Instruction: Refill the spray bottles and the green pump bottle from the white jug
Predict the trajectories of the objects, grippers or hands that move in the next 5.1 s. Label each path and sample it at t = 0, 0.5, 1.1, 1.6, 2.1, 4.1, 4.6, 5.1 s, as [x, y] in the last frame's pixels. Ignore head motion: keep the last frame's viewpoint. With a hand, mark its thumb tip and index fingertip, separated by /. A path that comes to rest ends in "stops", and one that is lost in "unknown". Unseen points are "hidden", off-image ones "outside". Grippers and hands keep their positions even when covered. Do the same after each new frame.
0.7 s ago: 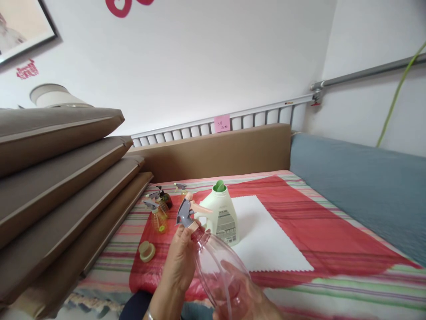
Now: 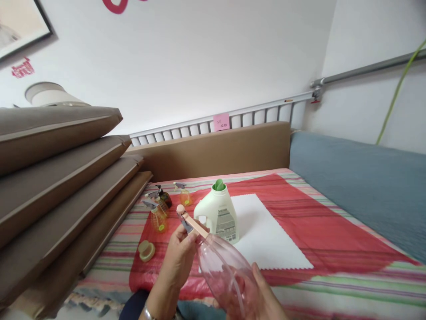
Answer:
clear pink spray bottle body: [226, 275] [223, 272] [218, 265] [217, 271] [211, 272] [183, 204] stops
grey and pink trigger spray head: [188, 223] [185, 220] [177, 219] [179, 219] [175, 225] [177, 193] stops
left hand: [197, 231]/[200, 227] [194, 229]/[194, 221] [186, 229]/[185, 223] [185, 234]/[184, 226] [183, 236]/[183, 228] [183, 194]/[181, 193] [183, 207]/[177, 203] [176, 262]/[170, 246]
right hand: [246, 262]/[223, 268] [242, 259]/[218, 274] [240, 257]/[210, 278] [237, 258]/[212, 271] [229, 258]/[204, 277] unknown

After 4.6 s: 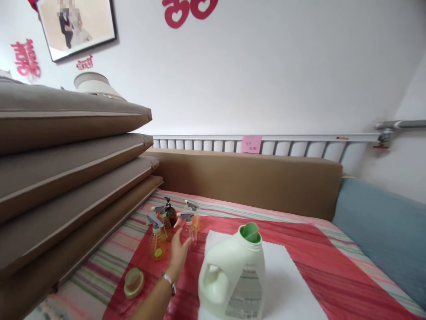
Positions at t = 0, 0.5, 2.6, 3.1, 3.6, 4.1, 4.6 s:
left hand: [191, 237]/[185, 228] outside/[165, 299] [217, 272]/[212, 241] outside/[227, 319] outside/[208, 271] [226, 299]/[206, 255] [214, 311]/[198, 261]

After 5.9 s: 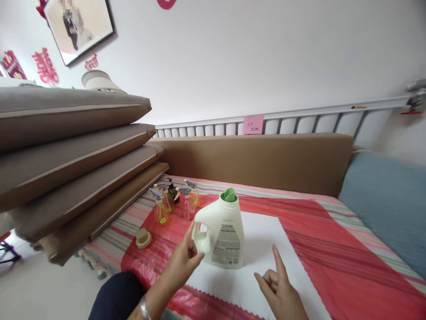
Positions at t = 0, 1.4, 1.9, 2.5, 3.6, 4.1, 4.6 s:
clear pink spray bottle body: [188, 208] [188, 208] [188, 208] [188, 208] [166, 219] [192, 296] outside
grey and pink trigger spray head: [184, 191] [184, 191] [184, 191] [184, 191] [178, 195] [196, 275] [228, 275]
left hand: [201, 253]/[191, 221] [146, 224]/[166, 256] [172, 223]/[178, 250] [164, 243]/[176, 247] [158, 245]/[148, 226] [197, 317]/[196, 263] outside/[213, 271]
right hand: [259, 271]/[276, 248] [329, 279]/[295, 309] [266, 251]/[264, 293] [176, 214]/[178, 205] [173, 198]/[178, 191] [179, 279]/[187, 244] [230, 278]/[234, 255]

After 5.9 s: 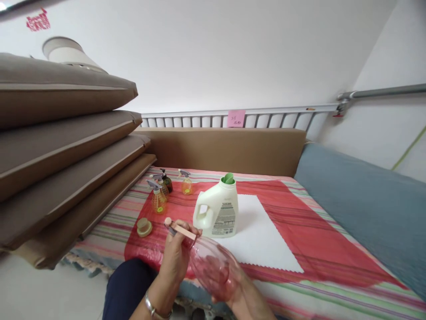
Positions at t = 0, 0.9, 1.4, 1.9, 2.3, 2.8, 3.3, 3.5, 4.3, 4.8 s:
clear pink spray bottle body: [214, 267] [199, 256] [191, 251] [160, 251] [179, 242] [211, 230] [216, 234] [218, 234] [221, 232] [222, 231]
grey and pink trigger spray head: [178, 230] [178, 213] stops
white jug with green spout: [219, 210] [219, 210] [219, 210] [219, 208] [241, 219] [297, 247] [294, 261] [293, 267] [289, 258] [288, 253]
left hand: [186, 224]/[184, 229] [185, 211]/[181, 208] [191, 245]/[179, 229] [158, 246]/[149, 234] [182, 240]/[170, 227] [217, 235]/[208, 216] [220, 240]/[214, 220] [223, 242]/[217, 220] [224, 227]/[224, 227] [223, 229]/[224, 226]

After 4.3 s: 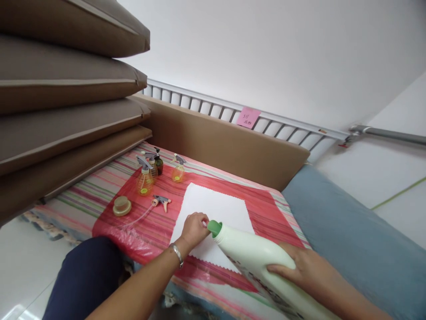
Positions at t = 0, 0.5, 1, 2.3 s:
white jug with green spout: [268, 273] [268, 268] [272, 265] [278, 264]
right hand: [269, 263]/[270, 257] [269, 256]/[271, 251] [272, 252]/[274, 249] [274, 248]/[279, 245]

